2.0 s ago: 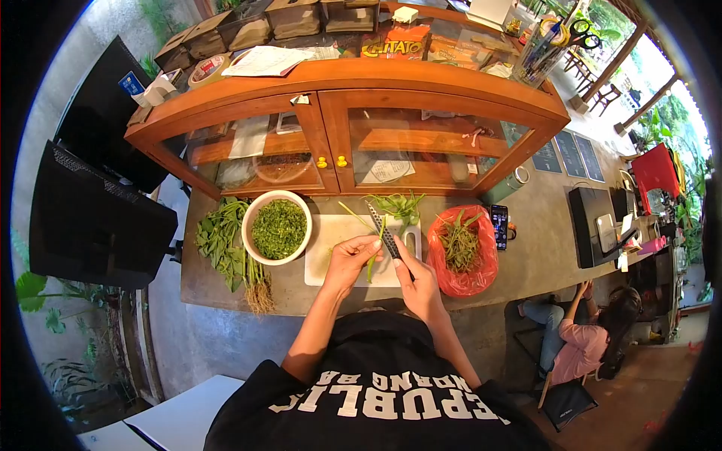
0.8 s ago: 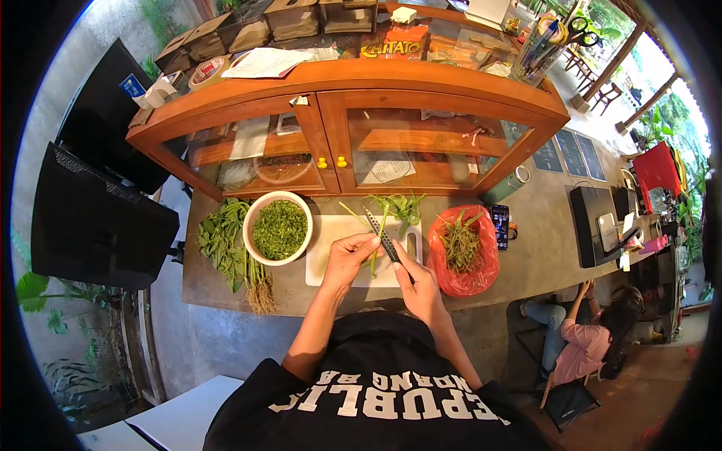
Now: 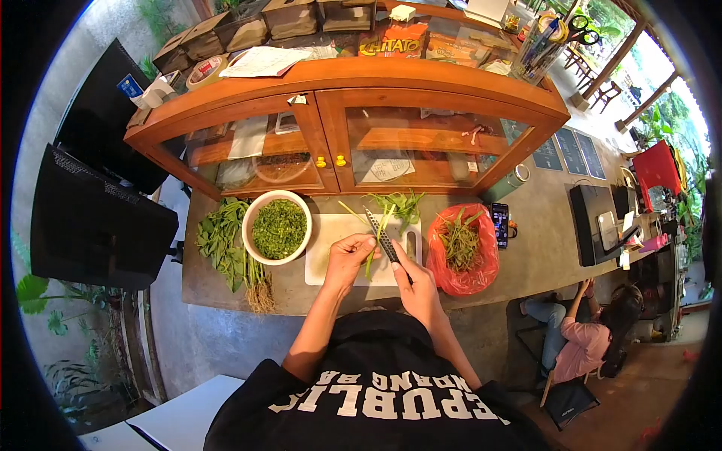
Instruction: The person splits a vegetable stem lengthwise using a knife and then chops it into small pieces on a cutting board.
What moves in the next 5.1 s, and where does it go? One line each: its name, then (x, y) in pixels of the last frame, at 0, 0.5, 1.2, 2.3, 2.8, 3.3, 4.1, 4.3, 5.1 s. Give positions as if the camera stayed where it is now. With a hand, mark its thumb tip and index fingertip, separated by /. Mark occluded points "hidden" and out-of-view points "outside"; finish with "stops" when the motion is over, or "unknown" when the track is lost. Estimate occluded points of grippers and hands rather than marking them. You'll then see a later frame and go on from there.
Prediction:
green vegetable stem: (378, 238) (380, 237) (383, 234) (379, 227) (388, 229) (387, 227) (388, 229) (383, 229) (380, 230)

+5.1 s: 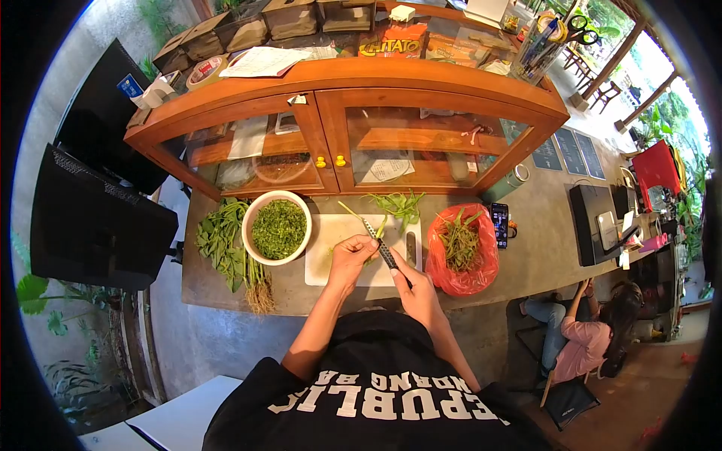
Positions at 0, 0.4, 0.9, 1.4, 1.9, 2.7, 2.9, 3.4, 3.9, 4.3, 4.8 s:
green vegetable stem: (380, 230) (385, 231) (385, 228) (384, 229) (384, 235) (382, 239) (379, 246) (382, 241) stops
left hand: (375, 239)/(377, 239) (376, 242)/(379, 238) (377, 239)/(379, 237) (377, 239)/(378, 239) (377, 241)/(377, 227) (380, 241)/(373, 226) (379, 240)/(371, 226) (379, 244)/(381, 239) (381, 247)/(384, 245) (382, 245)/(384, 244) (376, 238)/(376, 231)

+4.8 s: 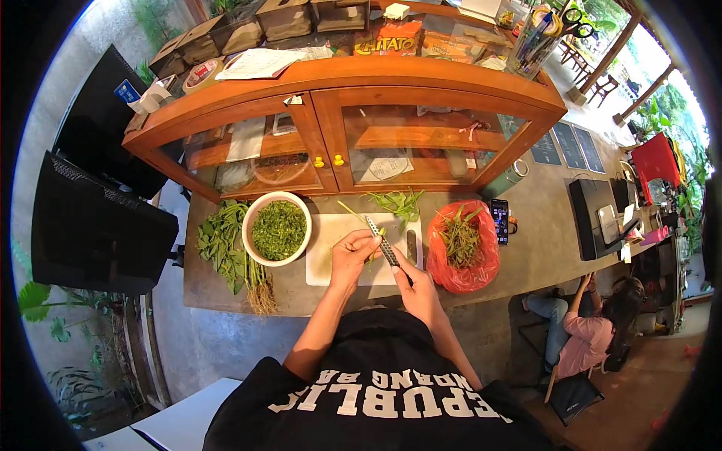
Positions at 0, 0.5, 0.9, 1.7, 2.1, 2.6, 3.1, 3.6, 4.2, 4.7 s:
green vegetable stem: (379, 237) (381, 237) (380, 239) (380, 243) (377, 246) (375, 249) (376, 249) (375, 252) (374, 257) (372, 257)
left hand: (376, 236)/(375, 230) (377, 240)/(380, 237) (379, 241)/(384, 241) (379, 245)/(383, 242) (376, 240)/(380, 240) (375, 240)/(379, 241) (375, 242)/(379, 242) (373, 241)/(379, 241) (377, 246)/(381, 244) (371, 244)/(374, 239)

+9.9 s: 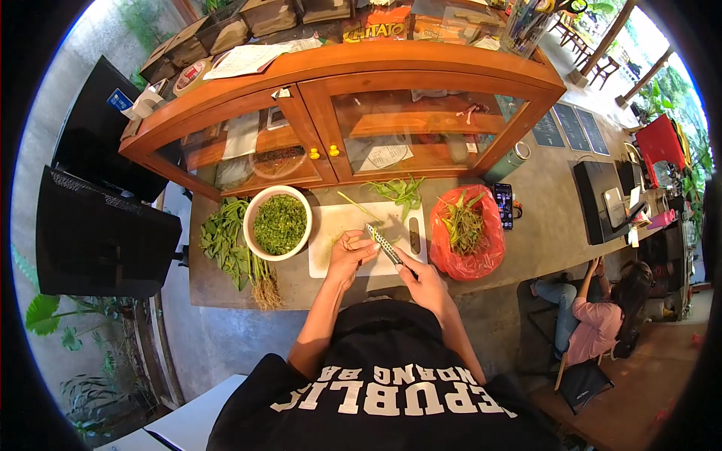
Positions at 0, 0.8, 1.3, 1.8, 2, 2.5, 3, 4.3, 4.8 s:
left hand: (374, 243)/(363, 230) (373, 238)/(375, 236) (371, 240)/(374, 235) (369, 240)/(373, 237) (368, 239)/(373, 237) (370, 243)/(374, 240) (372, 245)/(377, 243) (373, 239)/(371, 233) (374, 236)/(364, 225)

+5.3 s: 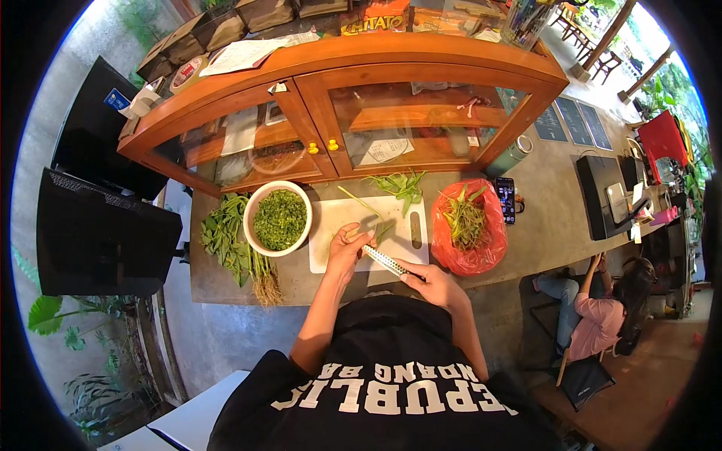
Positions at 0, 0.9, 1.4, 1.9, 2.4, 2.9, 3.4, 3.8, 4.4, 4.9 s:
kitchen knife with dotted blade and black handle: (393, 265) (408, 230) (396, 233) (390, 228) (350, 260) (357, 247) stops
green vegetable stem: (381, 229) (367, 244) (348, 242) (328, 245) (309, 270) (331, 256) (334, 248) stops
left hand: (369, 229)/(359, 221) (356, 224)/(359, 214) (346, 222)/(345, 215) (291, 230)/(289, 224) (303, 243)/(302, 242) (326, 242)/(325, 241) (333, 240)/(332, 236) stops
right hand: (405, 273)/(396, 252) (408, 231)/(406, 234) (396, 234)/(396, 236) (392, 234)/(395, 235) (356, 265)/(358, 261) (361, 250)/(364, 248) (364, 252)/(366, 249) (373, 260)/(356, 242) stops

